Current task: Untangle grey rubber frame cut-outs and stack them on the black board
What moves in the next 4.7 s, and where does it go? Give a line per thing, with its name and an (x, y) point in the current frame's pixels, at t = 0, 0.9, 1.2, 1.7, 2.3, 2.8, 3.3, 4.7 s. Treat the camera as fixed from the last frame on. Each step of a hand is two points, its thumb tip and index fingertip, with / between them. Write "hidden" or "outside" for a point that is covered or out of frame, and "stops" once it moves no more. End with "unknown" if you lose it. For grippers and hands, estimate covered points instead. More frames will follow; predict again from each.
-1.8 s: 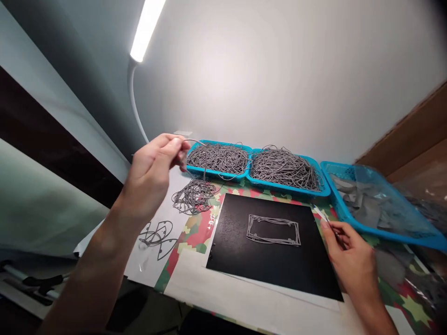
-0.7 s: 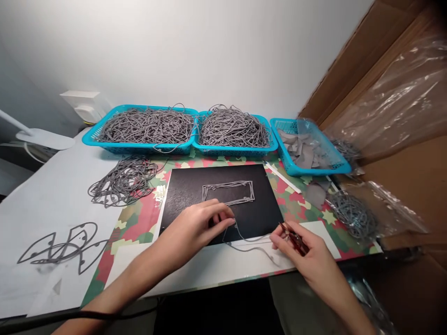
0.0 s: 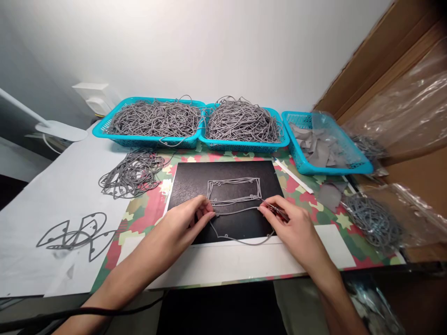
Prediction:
red-handled thread snips: (279, 213) (269, 213) (273, 211) (270, 182) (270, 180) (270, 180) (270, 179) (239, 202)
grey rubber frame cut-out: (241, 226) (238, 223) (239, 224) (234, 193) (233, 192) (231, 192) (232, 192) (228, 183)
left hand: (213, 212)/(209, 218) (205, 215)/(202, 221) (209, 216)/(204, 222) (213, 186)/(208, 191) (214, 180)/(211, 186) (214, 181)/(210, 185) (214, 181)/(210, 183) (209, 182)/(207, 189)
right hand: (261, 208)/(262, 214) (261, 208)/(266, 219) (262, 208)/(262, 211) (255, 181)/(259, 188) (251, 177)/(257, 183) (251, 178)/(257, 182) (253, 177)/(257, 181) (236, 208)/(230, 190)

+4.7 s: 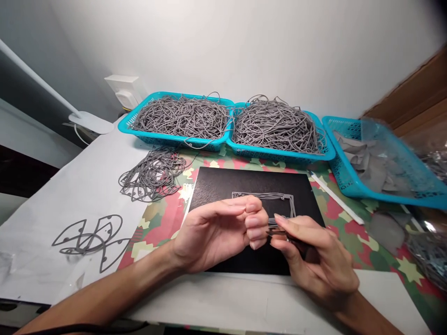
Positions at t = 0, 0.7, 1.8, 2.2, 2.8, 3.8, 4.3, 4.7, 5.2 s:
left hand: (253, 208)/(247, 216) (259, 218)/(270, 209) (259, 218)/(273, 210) (261, 219)/(272, 213) (261, 220)/(271, 216) (263, 221)/(273, 214) stops
right hand: (277, 240)/(278, 221) (278, 233)/(275, 216) (279, 231)/(273, 219) (280, 234)/(273, 223) (281, 233)/(275, 223) (284, 233)/(278, 222) (285, 234)/(282, 219) (284, 234)/(279, 220) (284, 231)/(279, 220)

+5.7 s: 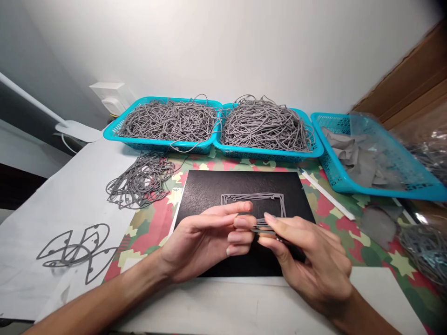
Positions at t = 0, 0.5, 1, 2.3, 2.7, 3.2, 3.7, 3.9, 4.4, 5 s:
red-handled thread snips: (270, 233) (267, 232) (267, 231) (267, 231) (267, 230) (275, 228) (283, 230) (299, 218) (291, 218) (252, 194)
left hand: (241, 222)/(255, 211) (242, 223)/(256, 210) (243, 222)/(257, 211) (245, 221)/(257, 210) (245, 221)/(255, 211) (244, 219)/(250, 210) (243, 216)/(231, 218) (254, 220)/(218, 226) (247, 234)/(202, 220) (182, 160)/(188, 199)
right hand: (270, 235)/(264, 225) (269, 232)/(262, 223) (270, 233)/(262, 222) (270, 232)/(262, 224) (270, 230)/(261, 221) (272, 226)/(266, 219) (272, 227)/(269, 221) (288, 219)/(283, 211) (274, 217)/(271, 207) (251, 203)/(243, 182)

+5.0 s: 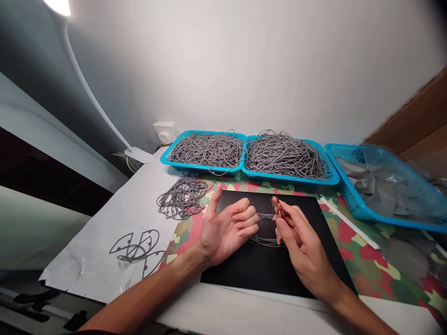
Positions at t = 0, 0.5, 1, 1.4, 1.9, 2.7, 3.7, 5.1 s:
red-handled thread snips: (278, 213) (261, 216) (234, 195) (244, 203) (242, 205) (262, 226) (306, 224) (277, 245)
left hand: (223, 182)/(227, 213) (264, 226)/(270, 227) (239, 186)/(237, 197) (249, 194)/(245, 206) (249, 192)/(246, 206) (270, 216)/(263, 228) (268, 223)/(264, 239) (261, 221)/(258, 241)
right hand: (278, 221)/(270, 203) (266, 239)/(276, 209) (248, 245)/(251, 210) (247, 245)/(250, 210) (262, 237)/(261, 203) (273, 229)/(273, 232) (319, 213)/(323, 228) (264, 247)/(267, 239)

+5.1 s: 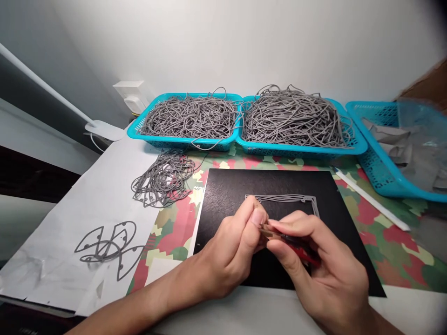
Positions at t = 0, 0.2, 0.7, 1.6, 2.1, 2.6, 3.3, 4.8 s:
red-handled thread snips: (288, 243) (286, 243) (285, 245) (282, 246) (283, 246) (284, 244) (303, 241) hidden
left hand: (264, 210)/(260, 237) (262, 215)/(260, 239) (260, 218)/(254, 235) (256, 216)/(249, 235) (253, 218)/(250, 235) (251, 219)/(251, 233) (248, 207)/(249, 226) (148, 182)/(156, 188)
right hand: (268, 244)/(273, 236) (266, 246)/(272, 238) (268, 248)/(272, 240) (270, 247)/(271, 242) (271, 244)/(271, 241) (270, 240)/(271, 244) (278, 236)/(285, 224) unknown

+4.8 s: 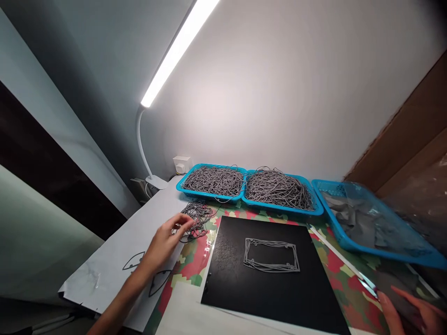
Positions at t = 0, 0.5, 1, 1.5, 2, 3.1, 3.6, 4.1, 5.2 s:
grey rubber frame cut-out: hidden (170, 187) (229, 213) (229, 232) (242, 218) (288, 304) (283, 297) (279, 296) (272, 254)
left hand: (193, 218)/(191, 224) (170, 163)/(167, 169) (233, 190)/(231, 193) (231, 187)/(228, 191) (209, 215)/(212, 214) (254, 280)/(248, 286) (256, 312)/(256, 310) (251, 282)/(246, 281) (256, 237)/(250, 240)

